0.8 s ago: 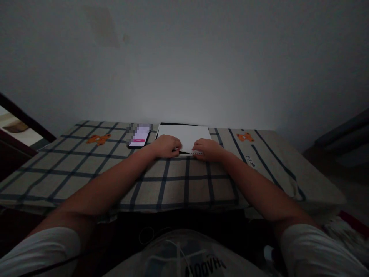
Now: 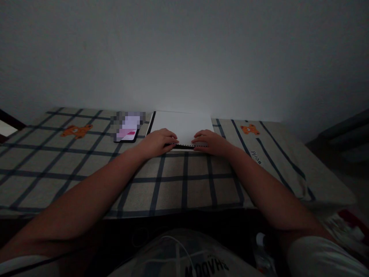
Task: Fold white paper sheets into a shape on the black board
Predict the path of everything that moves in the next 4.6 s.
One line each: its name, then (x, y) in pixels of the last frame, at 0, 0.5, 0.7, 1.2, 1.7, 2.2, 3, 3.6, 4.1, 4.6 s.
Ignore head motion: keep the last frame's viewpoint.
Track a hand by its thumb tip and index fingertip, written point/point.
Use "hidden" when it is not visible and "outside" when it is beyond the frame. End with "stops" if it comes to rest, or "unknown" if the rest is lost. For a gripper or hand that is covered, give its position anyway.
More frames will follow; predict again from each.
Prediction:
left hand: (175, 145)/(179, 144) (177, 142)/(175, 143) (176, 140)/(174, 142) (176, 142)/(175, 139) (195, 152)/(193, 151) (196, 155)/(197, 145) (198, 159)/(201, 149) (201, 162)/(203, 149) (202, 164)/(206, 149) (202, 166)/(205, 149)
right hand: (195, 149)/(192, 144) (195, 146)/(193, 147) (196, 146)/(194, 147) (197, 143)/(197, 145) (197, 143)/(197, 145) (202, 141)/(204, 145) (205, 144)/(206, 146) (209, 144)/(210, 146) stops

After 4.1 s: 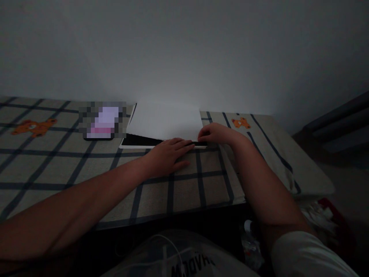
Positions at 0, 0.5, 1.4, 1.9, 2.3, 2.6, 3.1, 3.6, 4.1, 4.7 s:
left hand: (190, 163)/(195, 146) (190, 164)/(194, 145) (193, 168)/(198, 147) (193, 168)/(198, 147) (192, 169)/(199, 147) (194, 171)/(199, 147) (196, 170)/(202, 149) stops
right hand: (201, 141)/(199, 143) (200, 140)/(198, 142) (202, 140)/(200, 143) (201, 141)/(203, 142) (200, 141)/(203, 143) (200, 141)/(205, 143) (200, 140)/(206, 143) (203, 138)/(206, 140) (202, 142)/(203, 143) (200, 140)/(202, 140)

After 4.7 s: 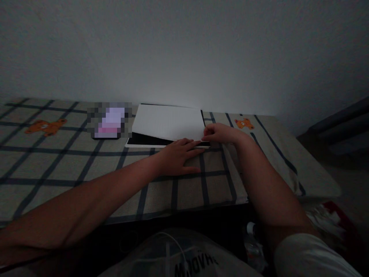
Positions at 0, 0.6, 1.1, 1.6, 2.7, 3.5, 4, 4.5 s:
left hand: (200, 172)/(206, 150) (196, 164)/(199, 147) (195, 163)/(199, 147) (196, 165)/(199, 147) (197, 170)/(199, 148) stops

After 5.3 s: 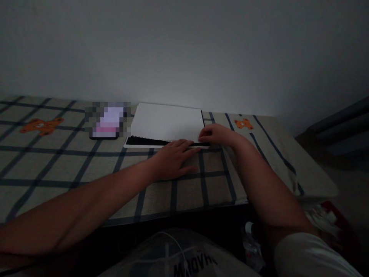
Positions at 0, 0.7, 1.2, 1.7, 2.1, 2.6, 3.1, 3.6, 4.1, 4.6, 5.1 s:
left hand: (196, 170)/(200, 149) (195, 164)/(198, 146) (196, 165)/(197, 146) (178, 141)/(178, 142) (180, 141)/(175, 142) (179, 142)/(174, 141) (182, 147)/(186, 147) (181, 148)/(187, 145) (184, 149)/(192, 142) (185, 150)/(190, 145) (184, 150)/(189, 146)
right hand: (200, 141)/(200, 142) (204, 141)/(203, 142) (204, 141)/(204, 143) (194, 138)/(194, 140) (192, 141)/(192, 143) (192, 141)/(192, 142) (192, 141)/(191, 143) (191, 141)/(191, 141) (192, 142)/(191, 140) (204, 142)/(202, 143) (195, 142)/(193, 144)

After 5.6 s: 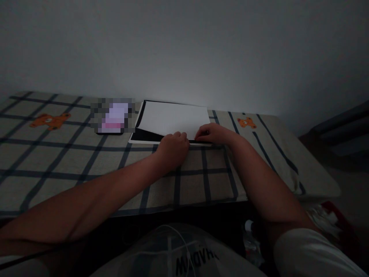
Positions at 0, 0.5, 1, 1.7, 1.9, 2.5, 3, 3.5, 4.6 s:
white paper sheet with perforated edge: (175, 120) (177, 121) (183, 121) (184, 121) (183, 121) (183, 120) (183, 121) (187, 121) (189, 121)
left hand: (186, 146)/(184, 147) (185, 139)/(183, 136) (180, 140)/(177, 142) (179, 140)/(172, 138) (179, 140)/(180, 142) (185, 151)/(189, 145) (189, 149)/(187, 148) (191, 153)/(187, 147) (180, 136)/(182, 132)
right hand: (197, 140)/(196, 142) (197, 139)/(197, 140) (194, 137)/(196, 138) (190, 140)/(192, 140) (190, 140)/(192, 140) (191, 139)/(193, 140) (195, 137)/(191, 134) (196, 139)/(195, 139) (190, 138)/(192, 139)

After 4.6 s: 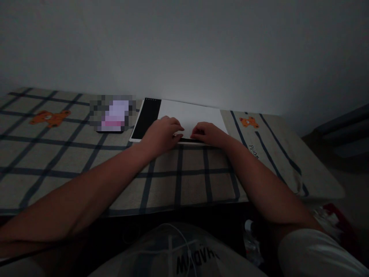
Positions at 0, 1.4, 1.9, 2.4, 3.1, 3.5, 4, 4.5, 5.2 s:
left hand: (181, 135)/(183, 131) (177, 136)/(174, 137) (175, 137)/(171, 138) (189, 154)/(189, 148) (190, 154)/(187, 148) (189, 154)/(188, 143) stops
right hand: (191, 137)/(194, 138) (187, 137)/(189, 138) (187, 138)/(189, 139) (188, 137)/(189, 137) (188, 137)/(188, 137) (190, 137)/(189, 137) (190, 137)/(188, 137) (190, 143)/(183, 143) (191, 142)/(185, 144)

